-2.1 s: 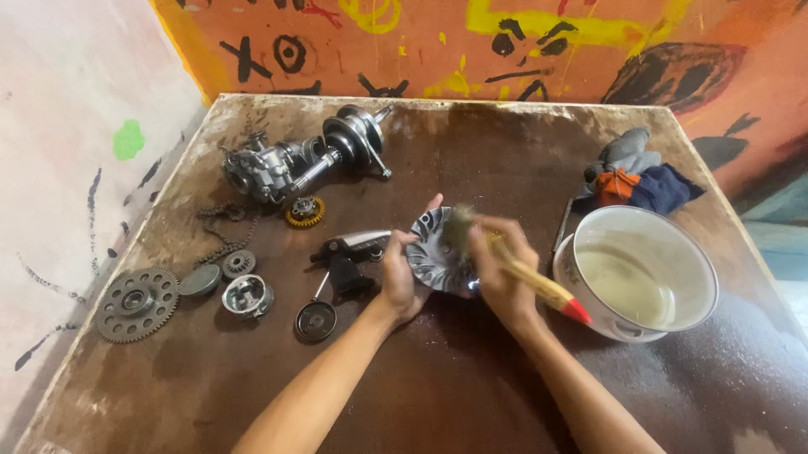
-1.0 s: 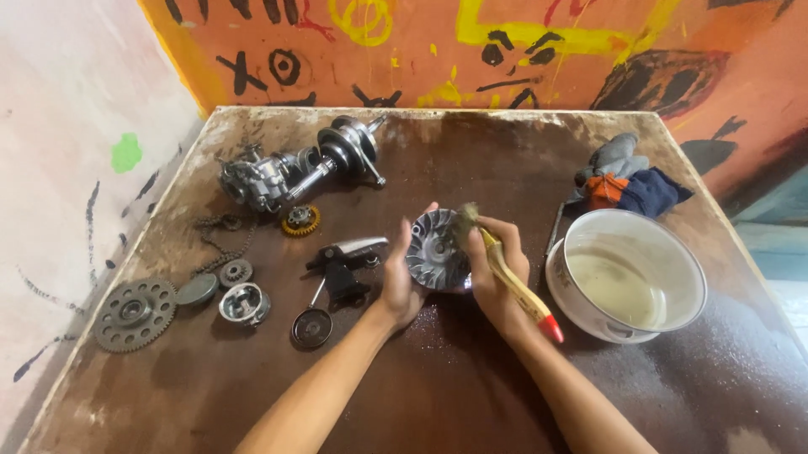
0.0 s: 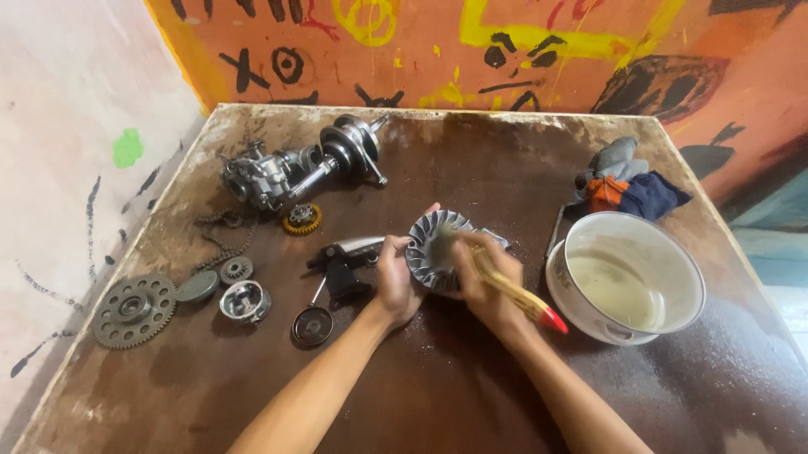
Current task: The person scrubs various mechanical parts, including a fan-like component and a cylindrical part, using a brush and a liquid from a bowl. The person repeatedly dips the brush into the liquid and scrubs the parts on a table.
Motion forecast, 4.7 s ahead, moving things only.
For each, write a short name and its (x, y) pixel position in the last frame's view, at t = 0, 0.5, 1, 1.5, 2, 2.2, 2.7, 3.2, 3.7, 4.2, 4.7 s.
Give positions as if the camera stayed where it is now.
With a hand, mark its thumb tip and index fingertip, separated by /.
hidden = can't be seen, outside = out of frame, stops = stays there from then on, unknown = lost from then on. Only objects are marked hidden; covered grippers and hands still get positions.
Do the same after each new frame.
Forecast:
wooden paintbrush with red tip: (500, 281) (492, 281) (483, 290) (490, 288) (497, 283) (508, 274) (498, 279) (486, 290) (488, 290) (498, 283) (509, 271)
left hand: (404, 234)/(438, 207) (399, 229)/(429, 206) (409, 225)/(431, 215) (410, 231)/(445, 214) (416, 241)/(439, 210) (414, 241)/(438, 206) (399, 226)/(431, 214) (396, 222)/(444, 230) (408, 237)/(431, 208) (415, 246)/(434, 252) (425, 244)/(448, 209)
right hand: (457, 247)/(457, 238) (447, 257)/(449, 243) (439, 264)/(442, 248) (448, 254)/(450, 240) (456, 246)/(461, 234) (474, 233)/(479, 217) (457, 247)/(457, 231) (437, 261)/(437, 250) (442, 262)/(446, 249) (456, 248)/(459, 237) (471, 237)/(474, 223)

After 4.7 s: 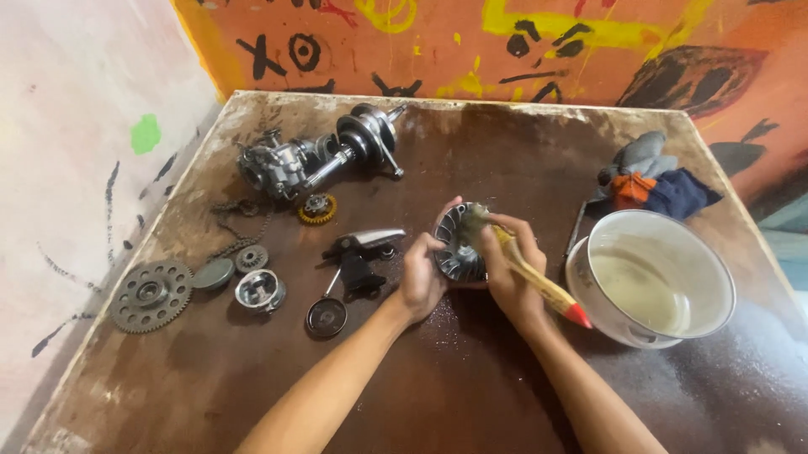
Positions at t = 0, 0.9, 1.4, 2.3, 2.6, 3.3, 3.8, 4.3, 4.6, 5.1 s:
finned metal fan disc: (465, 242) (460, 246) (460, 246) (462, 246) (465, 240) (460, 243) (463, 238) (467, 242) (459, 243) (396, 276)
wooden paintbrush with red tip: (523, 267) (521, 271) (527, 269) (528, 264) (528, 264) (506, 283) (512, 279) (521, 271) (537, 257) (524, 263)
left hand: (438, 238)/(461, 203) (432, 222)/(459, 196) (433, 237)/(452, 202) (432, 228)/(456, 203) (430, 230)/(452, 202) (425, 235)/(451, 214) (430, 236)/(447, 202) (432, 235)/(452, 204) (430, 235)/(454, 212) (371, 263)/(377, 236)
right hand: (485, 232)/(488, 218) (486, 230)/(490, 218) (491, 231)/(495, 225) (493, 231)/(490, 227) (494, 229)/(494, 223) (461, 257)/(466, 244) (466, 250)/(463, 232) (483, 237)/(478, 222) (503, 225)/(498, 218) (471, 239)/(458, 216)

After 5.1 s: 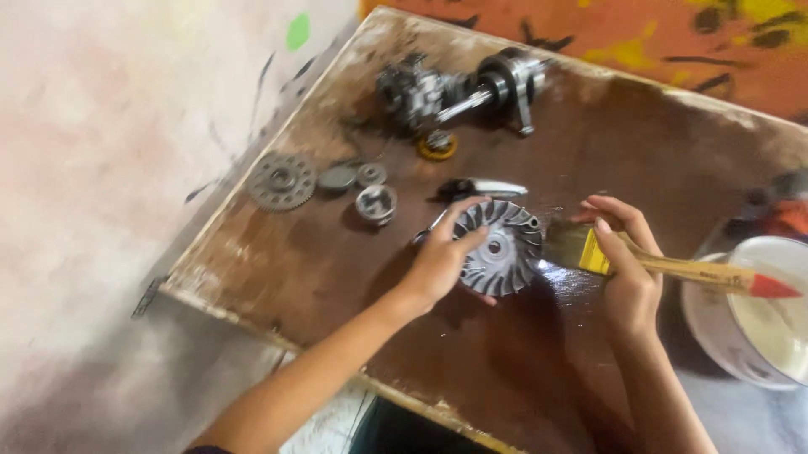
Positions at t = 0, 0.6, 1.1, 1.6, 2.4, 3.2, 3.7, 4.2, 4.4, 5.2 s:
finned metal fan disc: (496, 247) (359, 264) (336, 283) (254, 302) stops
wooden paintbrush with red tip: (663, 265) (382, 247) (386, 240) (541, 220) (804, 308) (606, 299) (615, 291) (618, 287) (623, 289) (615, 296)
small silver cylindrical piston: (376, 204) (376, 204) (376, 204) (349, 222) (587, 236) (581, 225) (581, 223) (571, 228) (571, 230) (574, 236)
left hand: (486, 228)/(492, 203) (341, 243)/(335, 222) (345, 270)/(345, 214) (377, 239)/(365, 218) (565, 208)/(592, 231) (550, 198)/(574, 202) (551, 199)/(569, 214) (543, 200)/(565, 213) (543, 202)/(567, 218) (545, 210)/(567, 207)
right hand: (604, 227)/(593, 200) (378, 260)/(402, 273) (368, 244)/(397, 276) (482, 214)/(491, 226) (741, 304)/(735, 308) (577, 248)/(587, 243) (578, 245)/(580, 239) (587, 246)/(588, 242) (592, 245)/(593, 242) (588, 251)/(590, 248)

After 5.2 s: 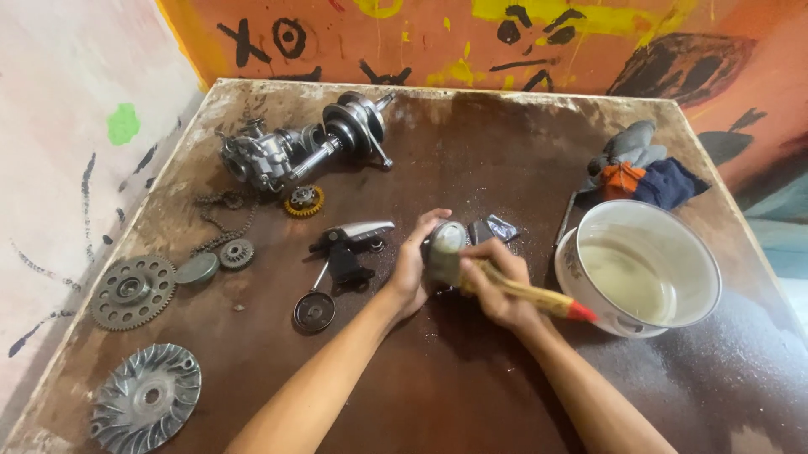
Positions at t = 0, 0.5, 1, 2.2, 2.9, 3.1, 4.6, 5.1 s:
wooden paintbrush with red tip: (508, 288) (523, 276) (522, 279) (520, 270) (512, 278) (503, 294) (511, 286) (513, 284)
small silver cylindrical piston: (447, 245) (447, 241) (442, 238) (446, 241) (435, 231) (432, 234) (445, 245) (446, 245)

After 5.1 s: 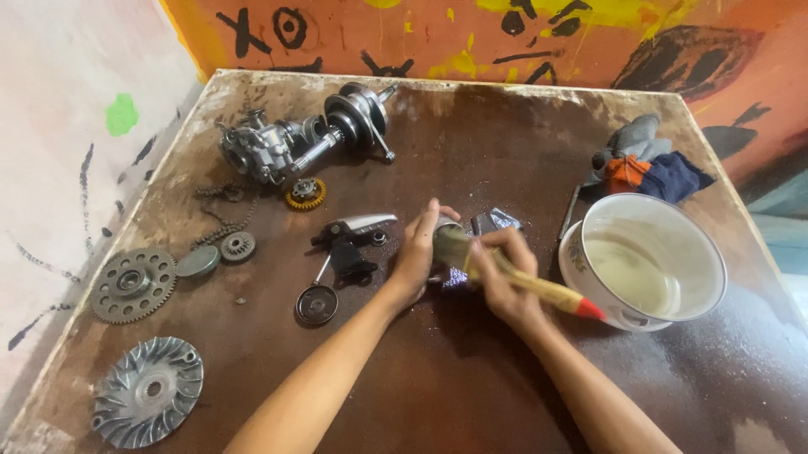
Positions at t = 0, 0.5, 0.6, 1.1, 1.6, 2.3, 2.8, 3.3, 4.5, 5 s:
wooden paintbrush with red tip: (515, 279) (510, 284) (521, 269) (519, 272) (511, 275) (504, 277) (506, 271) (516, 258) (510, 278) (509, 279)
small silver cylindrical piston: (447, 240) (445, 237) (453, 239) (450, 236) (443, 231) (442, 228) (440, 225) (447, 224) stops
left hand: (432, 205)/(457, 223) (427, 202)/(451, 216) (435, 203)/(455, 216) (419, 201)/(453, 217) (416, 198)/(450, 215) (406, 193)/(449, 207) (412, 195)/(453, 211) (412, 193)/(454, 209) (430, 195)/(447, 194) (437, 201)/(455, 202)
right hand: (477, 245)/(484, 241) (474, 251)/(479, 248) (484, 240)/(489, 240) (475, 243)/(483, 238) (472, 245)/(480, 239) (471, 242)/(479, 232) (472, 236)/(480, 229) (485, 227)/(493, 222) (472, 242)/(477, 239) (476, 238)/(481, 233)

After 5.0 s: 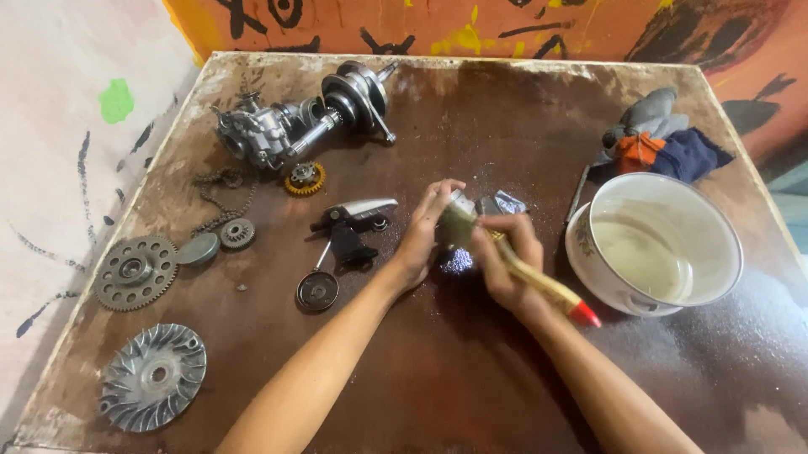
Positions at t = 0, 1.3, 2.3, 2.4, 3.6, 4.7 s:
wooden paintbrush with red tip: (518, 267) (534, 250) (522, 274) (528, 256) (522, 264) (520, 250)
small silver cylindrical piston: (457, 212) (450, 219) (439, 219) (444, 215) (446, 202) (456, 213)
left hand: (442, 188)/(461, 188) (427, 192)/(444, 199) (399, 181)/(436, 198) (401, 180)/(441, 196) (452, 202)/(451, 183) (449, 192)/(464, 187)
right hand: (483, 226)/(488, 220) (500, 216)/(510, 207) (484, 232)/(494, 225) (483, 230)/(494, 220) (481, 230)/(490, 222) (485, 216)/(498, 207)

